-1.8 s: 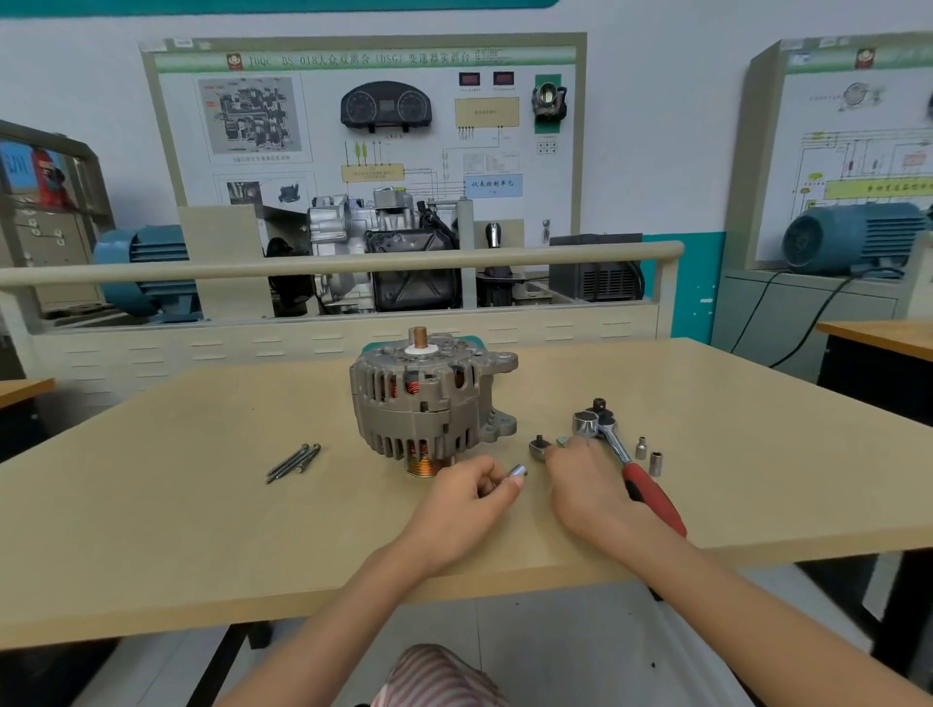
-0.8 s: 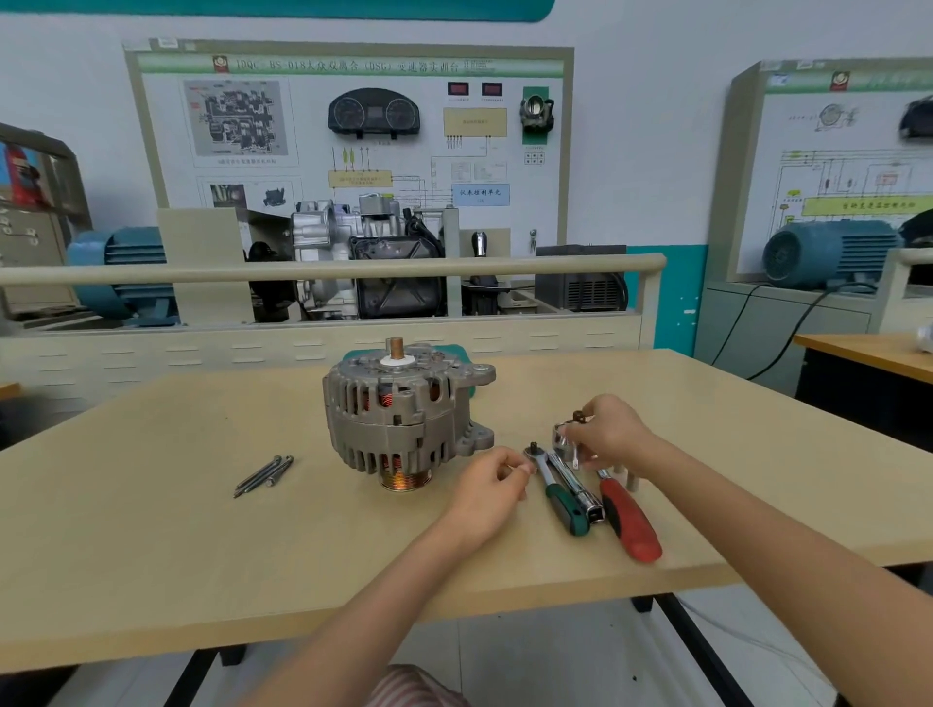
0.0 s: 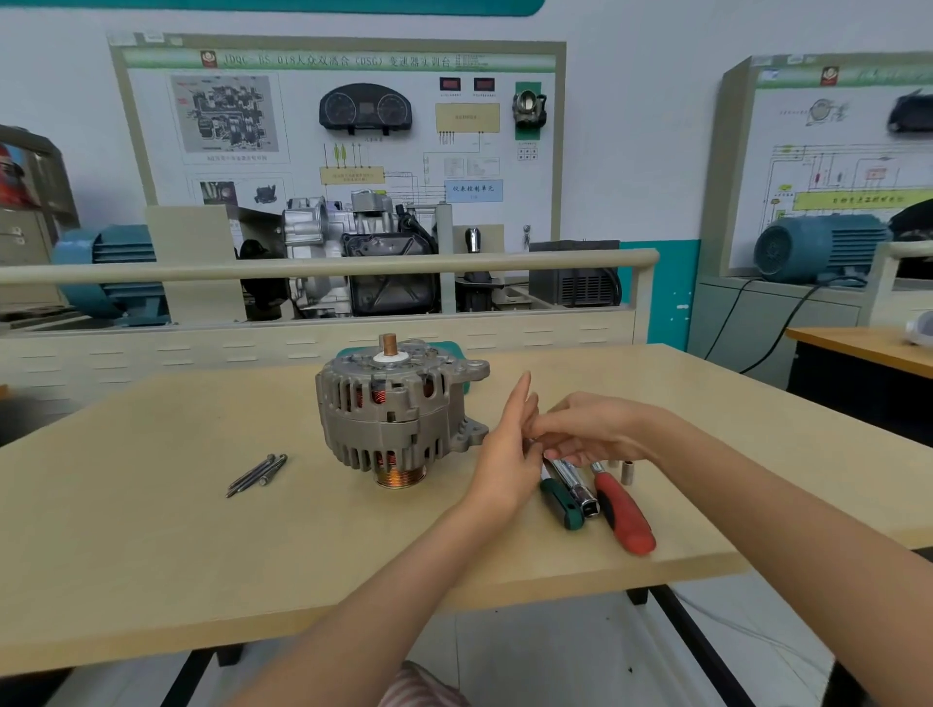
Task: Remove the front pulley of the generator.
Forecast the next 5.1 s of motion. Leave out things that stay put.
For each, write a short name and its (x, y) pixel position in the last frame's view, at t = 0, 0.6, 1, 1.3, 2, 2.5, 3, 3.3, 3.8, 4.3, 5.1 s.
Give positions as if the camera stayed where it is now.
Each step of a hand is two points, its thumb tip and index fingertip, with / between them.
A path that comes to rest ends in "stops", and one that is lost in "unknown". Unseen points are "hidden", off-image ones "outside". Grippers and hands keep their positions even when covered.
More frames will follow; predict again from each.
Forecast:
long chrome extension bar: (574, 485) (574, 485) (574, 485) (574, 485) (578, 490) (544, 426) (513, 427) (490, 430) (457, 430) (424, 431) (415, 437)
large chrome socket: (557, 431) (557, 431) (557, 431) (557, 431) (557, 431) (557, 430) (556, 429) (556, 428) (520, 391) (461, 410) (446, 433)
left hand: (536, 447)/(528, 371) (528, 451)/(542, 435) (530, 451)/(545, 440) (522, 446)/(537, 437) (550, 466)/(550, 454) (540, 411)/(556, 427) (525, 415)/(529, 427) (507, 408)/(515, 432) (472, 422)/(454, 462) (435, 436)/(412, 460) (410, 437)/(379, 437)
right hand: (524, 441)/(528, 453) (565, 431)/(561, 429) (572, 436)/(572, 432) (561, 445)/(581, 443) (542, 462)/(574, 465) (540, 423)/(560, 428) (533, 419)/(561, 422) (544, 420)/(565, 415) (520, 381)/(508, 391) (452, 382)/(446, 418) (445, 403)/(437, 436)

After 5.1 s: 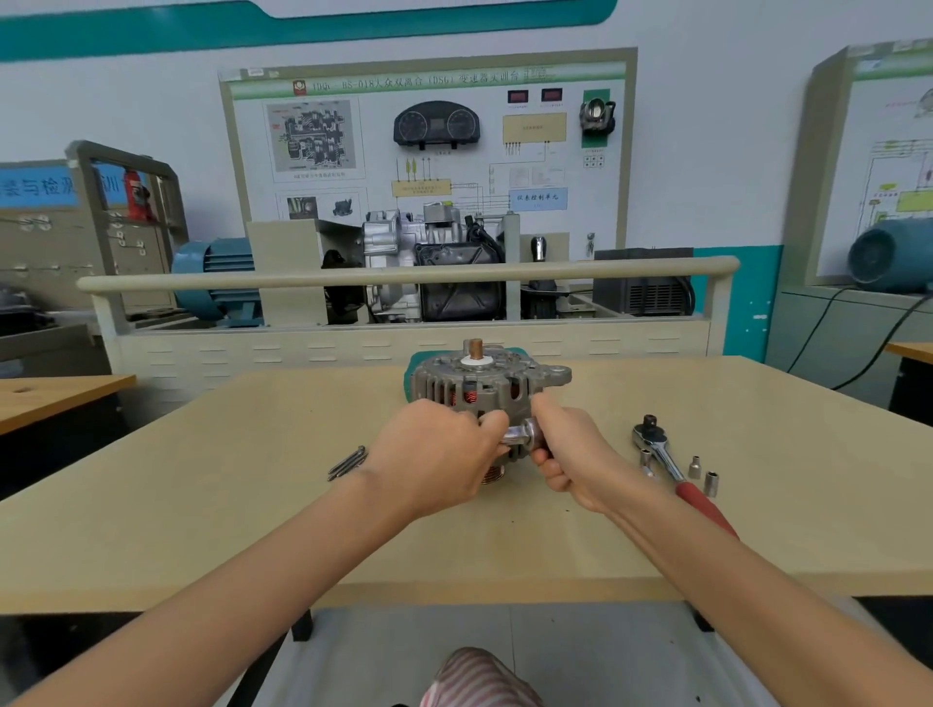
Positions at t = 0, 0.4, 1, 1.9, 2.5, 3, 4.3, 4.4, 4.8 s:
gray alternator (generator): (477, 392) (477, 392) (477, 392) (477, 392) (477, 411) (478, 408) (446, 396) (453, 392) (460, 392)
long chrome extension bar: (510, 434) (513, 445) (485, 463) (481, 472) (553, 473) (561, 496) (574, 447) (579, 447) (578, 434)
large chrome socket: (534, 433) (536, 444) (546, 451) (529, 465) (600, 407) (570, 415) (521, 373) (526, 380) (523, 395)
left hand: (502, 434)/(474, 433) (502, 441)/(481, 442) (487, 471)/(491, 477) (494, 480)/(477, 470) (471, 392)/(402, 347) (459, 390)/(435, 373) (417, 381)/(384, 368) (456, 397)/(394, 354) (462, 414)/(411, 345)
right hand: (531, 405)/(526, 435) (535, 421)/(534, 446) (523, 435)/(526, 458) (507, 435)/(516, 459) (576, 372)/(578, 402) (533, 395)/(533, 428) (481, 373)/(502, 380) (484, 380)/(508, 384) (485, 396)/(502, 381)

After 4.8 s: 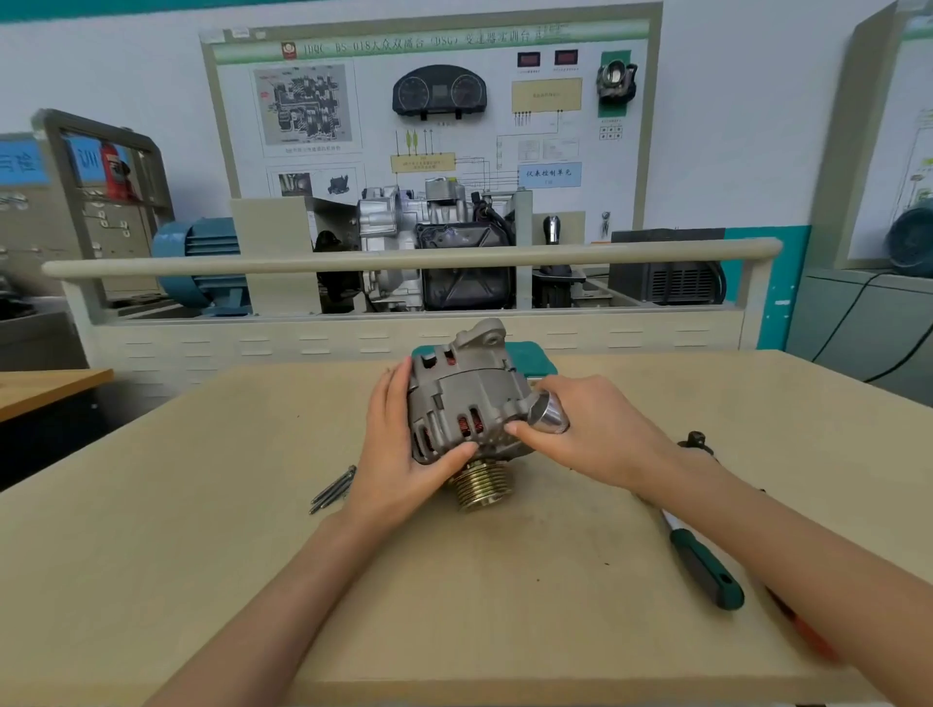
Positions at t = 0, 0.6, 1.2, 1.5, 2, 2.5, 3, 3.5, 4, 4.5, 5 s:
long chrome extension bar: (619, 465) (618, 439) (552, 484) (535, 507) (521, 559) (481, 521) (449, 519) (452, 499) (428, 534) (435, 538) (444, 539)
large chrome socket: (548, 413) (530, 343) (543, 378) (553, 420) (540, 461) (488, 477) (465, 474) stops
left hand: (474, 441)/(410, 351) (462, 376)/(449, 355) (466, 382)/(429, 358) (488, 439)/(438, 421) (539, 535)/(546, 568) (495, 527)/(502, 556) (457, 521)/(442, 535) (456, 507)/(445, 520) (444, 497)/(462, 492) (466, 504)/(474, 510) (483, 502)/(490, 507)
right hand: (503, 417)/(522, 395) (484, 350)/(523, 368) (495, 359)/(516, 375) (536, 397)/(522, 418) (546, 414)/(538, 450) (483, 415)/(464, 456) (471, 420)/(435, 460) (475, 420)/(430, 460) (483, 422)/(423, 457) stops

